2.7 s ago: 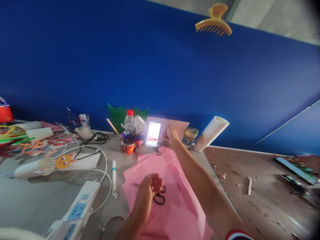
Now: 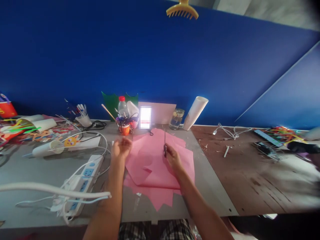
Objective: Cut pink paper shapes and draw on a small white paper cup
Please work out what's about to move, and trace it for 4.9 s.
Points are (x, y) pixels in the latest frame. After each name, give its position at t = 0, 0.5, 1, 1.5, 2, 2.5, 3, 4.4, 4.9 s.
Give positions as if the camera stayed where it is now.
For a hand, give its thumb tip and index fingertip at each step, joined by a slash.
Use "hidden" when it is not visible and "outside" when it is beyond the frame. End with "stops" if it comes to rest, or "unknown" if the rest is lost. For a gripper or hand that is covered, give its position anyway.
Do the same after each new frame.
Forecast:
black-handled scissors: hidden (152, 153) (125, 157) (144, 163) (130, 174) (149, 162) (169, 158) (178, 164) (173, 158)
pink paper sheet: (160, 165) (160, 165) (160, 165) (160, 165) (160, 165) (160, 165) (160, 165) (172, 169) (180, 153)
left hand: (125, 135)/(128, 140) (105, 124)/(110, 122) (93, 120)/(103, 120) (104, 118)/(114, 122) (96, 110)/(110, 113) (116, 143)/(123, 146) (141, 174)/(143, 170) (179, 157)/(167, 141) (178, 150)/(178, 146)

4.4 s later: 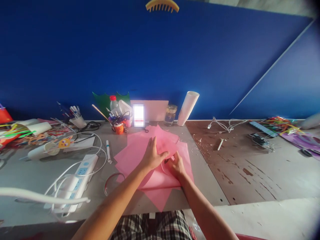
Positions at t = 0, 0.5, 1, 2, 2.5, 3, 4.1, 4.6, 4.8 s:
black-handled scissors: (169, 159) (164, 153) (159, 145) (158, 148) (165, 146) (164, 162) (161, 163) (157, 162) (154, 158)
pink paper sheet: (162, 163) (165, 148) (160, 148) (165, 146) (160, 145) (157, 150) (154, 142) (148, 146) (147, 146)
left hand: (170, 152)/(159, 137) (167, 146)/(168, 142) (148, 150)/(148, 149) (157, 155)/(154, 147) (144, 148)/(145, 146) (142, 148)/(144, 148) (142, 147)/(145, 145) (141, 147)/(144, 148) (141, 147)/(145, 148)
right hand: (167, 158)/(166, 154) (163, 151)/(159, 140) (154, 149)/(154, 140) (157, 152)/(152, 146) (164, 149)/(159, 143) (166, 165)/(158, 162) (164, 167)/(155, 167) (156, 166)/(151, 167) (154, 160)/(152, 166)

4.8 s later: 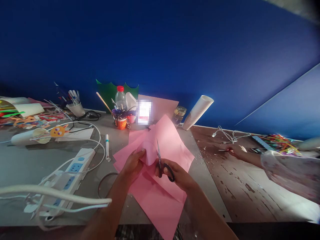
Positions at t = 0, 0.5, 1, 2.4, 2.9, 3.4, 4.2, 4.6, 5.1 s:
black-handled scissors: (161, 163) (157, 159) stops
left hand: (146, 148)/(149, 150) (152, 151)/(153, 158) (149, 149)/(148, 155) (148, 148)/(146, 152) unknown
right hand: (163, 167)/(157, 171) (157, 160)/(149, 159) (150, 162)/(147, 158) (152, 163)/(149, 159) (153, 164)/(151, 162) stops

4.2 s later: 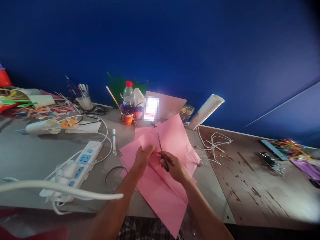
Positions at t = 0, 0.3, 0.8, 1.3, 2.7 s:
black-handled scissors: (162, 154) (163, 154) (163, 155) (162, 155) (156, 159)
right hand: (161, 159)/(158, 158) (161, 159)/(159, 159) (161, 160)/(158, 157) (160, 157)/(157, 159) (155, 161)/(155, 165)

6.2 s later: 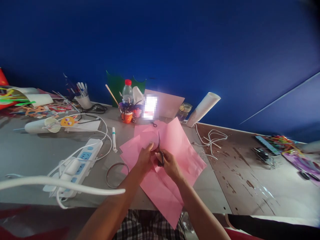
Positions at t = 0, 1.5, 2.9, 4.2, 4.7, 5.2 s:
black-handled scissors: (159, 151) (160, 151) (161, 152) (163, 153) (164, 153) (165, 155)
pink paper sheet: (175, 151) (175, 152) (176, 153) (177, 155) (177, 155) (179, 157)
right hand: (156, 152)/(155, 156) (159, 153)/(155, 154) (159, 153)/(158, 156) (161, 155)/(160, 156) (161, 155)/(160, 158) (162, 158)/(162, 159)

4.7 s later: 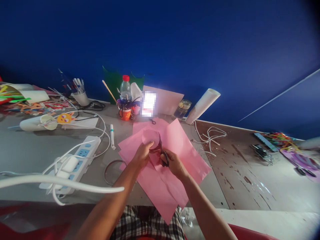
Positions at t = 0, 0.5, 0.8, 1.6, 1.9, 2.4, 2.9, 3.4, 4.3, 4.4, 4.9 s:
left hand: (155, 140)/(158, 144) (153, 142)/(156, 142) (153, 140)/(153, 141) (155, 141)/(153, 146) stops

